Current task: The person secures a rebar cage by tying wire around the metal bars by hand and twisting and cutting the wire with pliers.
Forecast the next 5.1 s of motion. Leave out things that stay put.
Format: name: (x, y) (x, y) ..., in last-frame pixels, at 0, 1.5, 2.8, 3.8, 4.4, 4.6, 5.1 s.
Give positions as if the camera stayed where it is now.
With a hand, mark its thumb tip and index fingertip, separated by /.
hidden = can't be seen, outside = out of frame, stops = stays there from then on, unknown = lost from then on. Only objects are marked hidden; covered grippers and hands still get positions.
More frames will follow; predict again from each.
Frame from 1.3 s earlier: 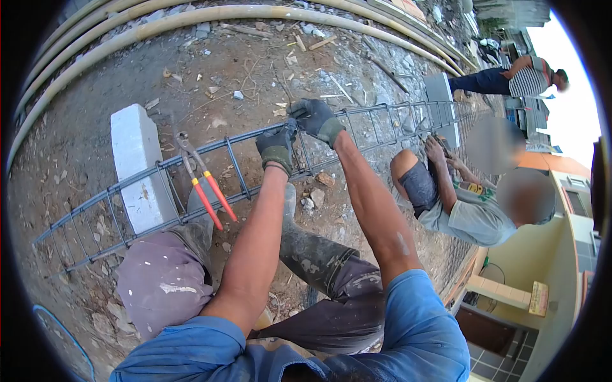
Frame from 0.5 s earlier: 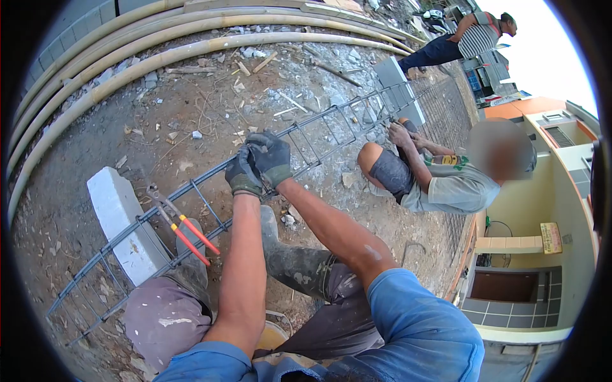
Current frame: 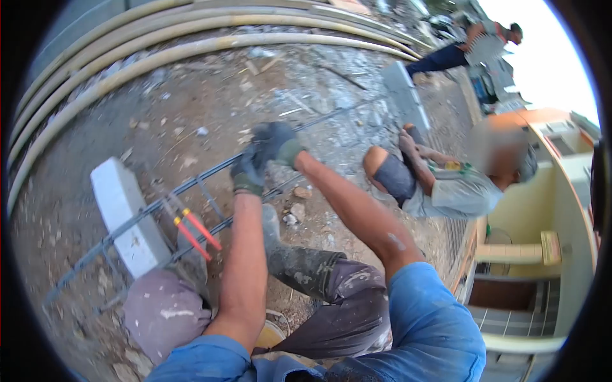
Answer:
red-handled pliers: (183, 218) (183, 218) (230, 74) (252, 104) (246, 118) (263, 123) (285, 139)
left hand: (251, 146)/(256, 141) (255, 153)/(250, 148) (262, 144)/(252, 147) (258, 135)/(253, 150) (257, 148)/(251, 149) stops
right hand: (258, 148)/(256, 137) (254, 143)/(254, 140) (237, 99)/(242, 92) (268, 98)/(236, 98) (247, 100)/(237, 99) (278, 115)/(277, 108) (298, 152)/(302, 135)

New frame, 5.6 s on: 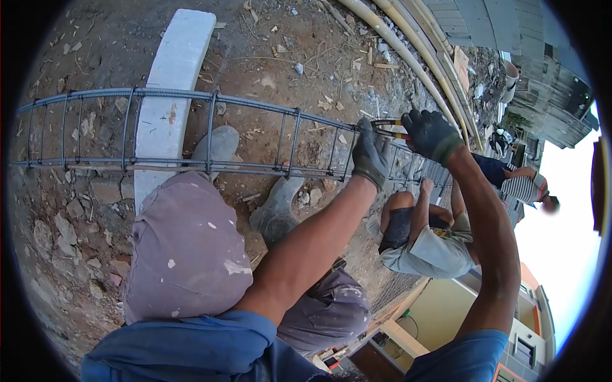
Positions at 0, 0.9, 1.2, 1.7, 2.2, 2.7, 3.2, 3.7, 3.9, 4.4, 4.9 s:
red-handled pliers: (398, 128) (399, 136) (396, 128) (397, 122) (398, 128) (399, 158) (371, 212) (370, 171) (366, 170) (403, 183) (336, 171)
thin tie wire: hidden hidden hidden hidden hidden hidden hidden hidden hidden (439, 109) (448, 283)
left hand: (365, 121)/(374, 126) (373, 116)/(385, 121) (376, 110)/(382, 117) (367, 104)/(383, 111) (371, 107)/(390, 115) (376, 115)/(387, 129) (389, 176)/(380, 175) (398, 134)/(393, 122) (388, 135)/(376, 122) (448, 104)/(445, 102) (488, 270)/(481, 256)
right hand: (415, 147)/(410, 121) (419, 141)/(419, 144) (422, 149)/(423, 128) (426, 136)/(431, 135) (429, 134)/(424, 115) (408, 172)/(407, 183) (367, 230)/(364, 233) (358, 227)/(372, 194) (354, 234)/(365, 184) (381, 204)/(385, 180) (341, 190)/(353, 172)

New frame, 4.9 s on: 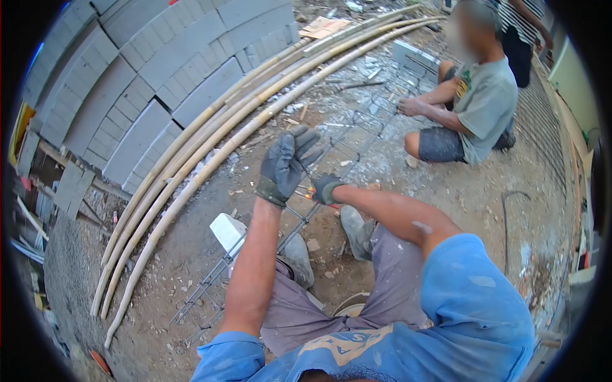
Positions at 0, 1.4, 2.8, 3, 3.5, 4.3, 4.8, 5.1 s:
red-handled pliers: (308, 193) (333, 196) stops
thin tie wire: (303, 167) (349, 146) (385, 142) (383, 143) (380, 132) stops
left hand: (287, 137)/(303, 129) (344, 135)/(338, 132) (380, 133)/(378, 124) (376, 141)/(373, 129) (381, 132)/(380, 131) (379, 131)/(380, 128) (377, 124)/(379, 127) (377, 122)/(381, 127)
right hand: (315, 196)/(313, 182) (362, 150)/(361, 149) (391, 149)/(391, 150) (390, 145)/(393, 146) (385, 132)/(384, 131) (386, 130)/(383, 124) (386, 132)/(382, 125) (387, 133)/(385, 129)

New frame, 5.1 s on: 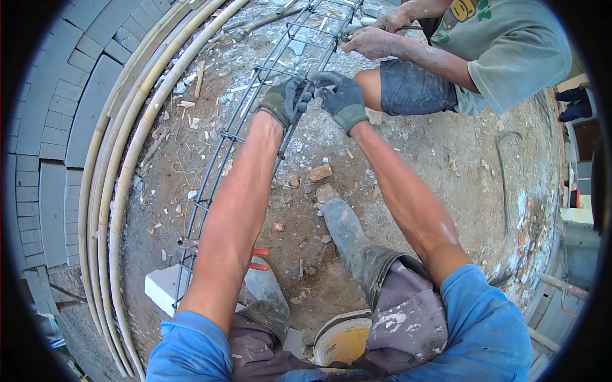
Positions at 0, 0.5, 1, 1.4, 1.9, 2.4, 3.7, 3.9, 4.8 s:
left hand: (301, 73)/(309, 82) (305, 72)/(311, 82) (311, 75)/(311, 85) (305, 72)/(310, 81) (298, 71)/(308, 81) (297, 70)/(306, 74) (301, 73)/(302, 82) (315, 90)/(308, 91) (303, 72)/(306, 82)
right hand: (323, 90)/(318, 84) (324, 85)/(324, 82) (318, 70)/(317, 74) (325, 74)/(323, 78) (309, 79)/(309, 83) (315, 54)/(308, 60) (319, 84)/(313, 80) (323, 89)/(310, 83) (314, 91)/(313, 83)

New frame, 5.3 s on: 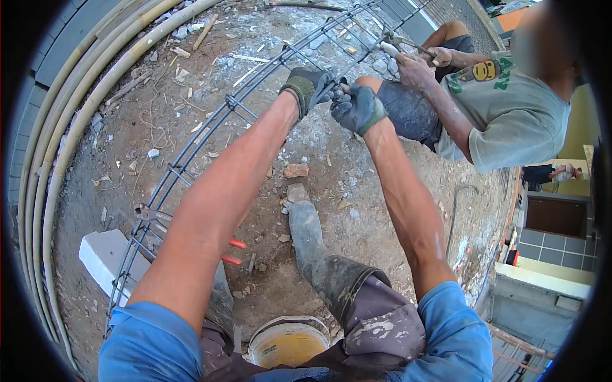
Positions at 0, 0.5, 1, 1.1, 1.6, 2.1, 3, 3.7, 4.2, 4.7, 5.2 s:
red-handled pliers: (189, 233) (189, 233) (189, 233) (189, 233) (189, 233) (154, 220) (360, 147) (354, 139) (359, 132) (360, 129) (370, 124)
left hand: (335, 68)/(333, 81) (334, 71)/(331, 84) (335, 70)/(337, 83) (334, 71)/(335, 83) (328, 77)/(324, 79) (321, 74)/(326, 81) (338, 74)/(339, 84) stops
right hand: (343, 86)/(340, 88) (341, 97)/(346, 87) (346, 87)/(340, 88) (347, 88)/(341, 90) (167, 197)/(160, 187) (145, 221)/(141, 212) (354, 139)/(348, 141) (356, 145)/(340, 137) (359, 135)/(348, 135) (362, 130)/(349, 128) (361, 121)/(359, 127)

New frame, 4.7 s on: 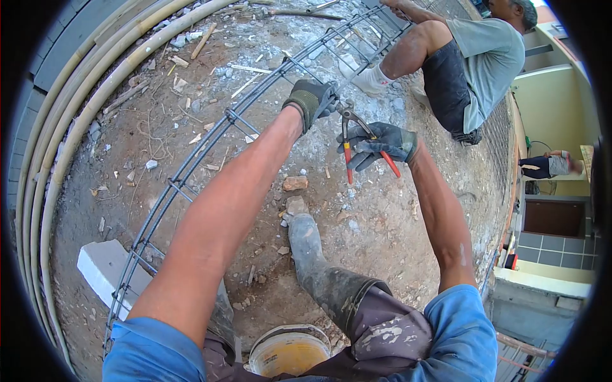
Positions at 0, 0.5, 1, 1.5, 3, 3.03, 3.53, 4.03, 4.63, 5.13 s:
red-handled pliers: (360, 142) (369, 137) (369, 136) (366, 134) (367, 139) (366, 140) (366, 143) (354, 161) (367, 242) (390, 312)
left hand: (336, 84)/(335, 97) (337, 85)/(334, 98) (337, 84)/(334, 97) (336, 85)/(335, 99) (338, 84)/(336, 100) (338, 84)/(335, 100) (337, 84)/(335, 100) (335, 86)/(331, 101) (296, 219)/(292, 176) outside
right hand: (362, 145)/(349, 142) (361, 135)/(359, 141) (359, 137)/(361, 144) (360, 144)/(368, 136) (365, 151)/(363, 154) (364, 152)/(362, 156) (369, 164)/(360, 164) (365, 169)/(346, 182) (376, 262)/(363, 242) (387, 327)/(394, 317)

